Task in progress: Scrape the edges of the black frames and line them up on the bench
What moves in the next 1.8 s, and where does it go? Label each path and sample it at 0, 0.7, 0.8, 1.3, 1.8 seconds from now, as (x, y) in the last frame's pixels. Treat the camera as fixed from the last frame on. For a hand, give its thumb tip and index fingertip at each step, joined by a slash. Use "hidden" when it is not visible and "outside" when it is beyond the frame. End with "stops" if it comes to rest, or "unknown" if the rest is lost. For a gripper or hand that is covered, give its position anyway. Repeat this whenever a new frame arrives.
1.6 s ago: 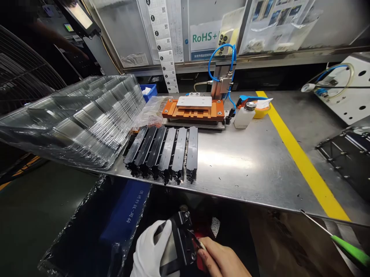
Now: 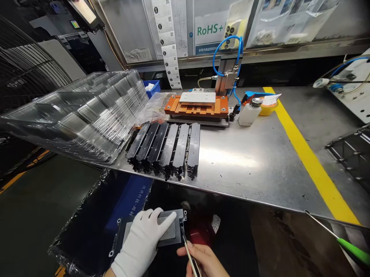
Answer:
small scraping knife: (188, 252) (203, 229) (203, 229) (201, 235) (194, 248)
left hand: (145, 234)/(173, 211) (145, 241)/(173, 218) (144, 243)/(174, 220) (145, 250)/(177, 230) (150, 241)/(176, 215)
right hand: (188, 235)/(176, 253) (202, 231)/(192, 219) (202, 230)/(192, 219) (201, 238)/(190, 226) (190, 240)/(188, 255)

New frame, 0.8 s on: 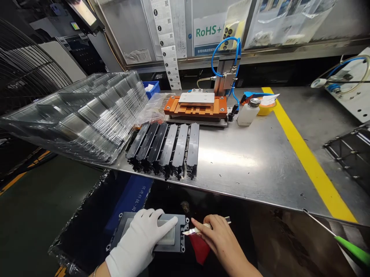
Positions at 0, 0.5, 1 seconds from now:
small scraping knife: (202, 228) (200, 234) (193, 247)
left hand: (144, 243)/(173, 220) (144, 249)/(176, 229) (150, 240)/(176, 214)
right hand: (201, 230)/(191, 218) (200, 237)/(190, 226) (189, 239)/(187, 254)

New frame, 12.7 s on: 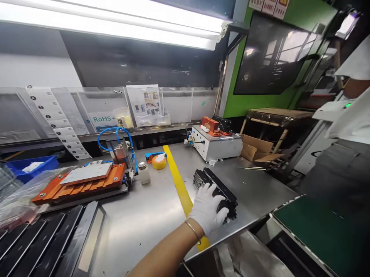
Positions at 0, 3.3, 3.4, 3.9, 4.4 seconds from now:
black plastic frame: (213, 195) hidden hidden hidden outside

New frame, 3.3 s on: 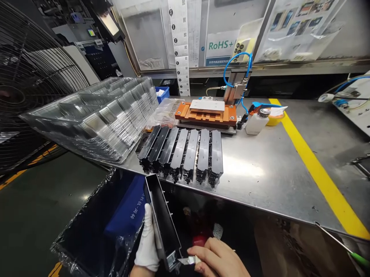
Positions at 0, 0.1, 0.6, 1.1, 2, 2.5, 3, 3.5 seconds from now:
black plastic frame: hidden hidden (151, 226) (173, 231) (189, 239) (191, 242) (183, 245) (182, 241)
small scraping knife: (192, 260) (190, 257) (203, 222) (195, 258) (203, 229) (205, 227) (216, 220) outside
right hand: (194, 266)/(187, 252) (195, 262)/(187, 249) (210, 231)/(203, 223) (196, 265)/(188, 252) (208, 234)/(201, 225) (212, 232)/(204, 224) (222, 219)/(216, 223) (195, 275)/outside

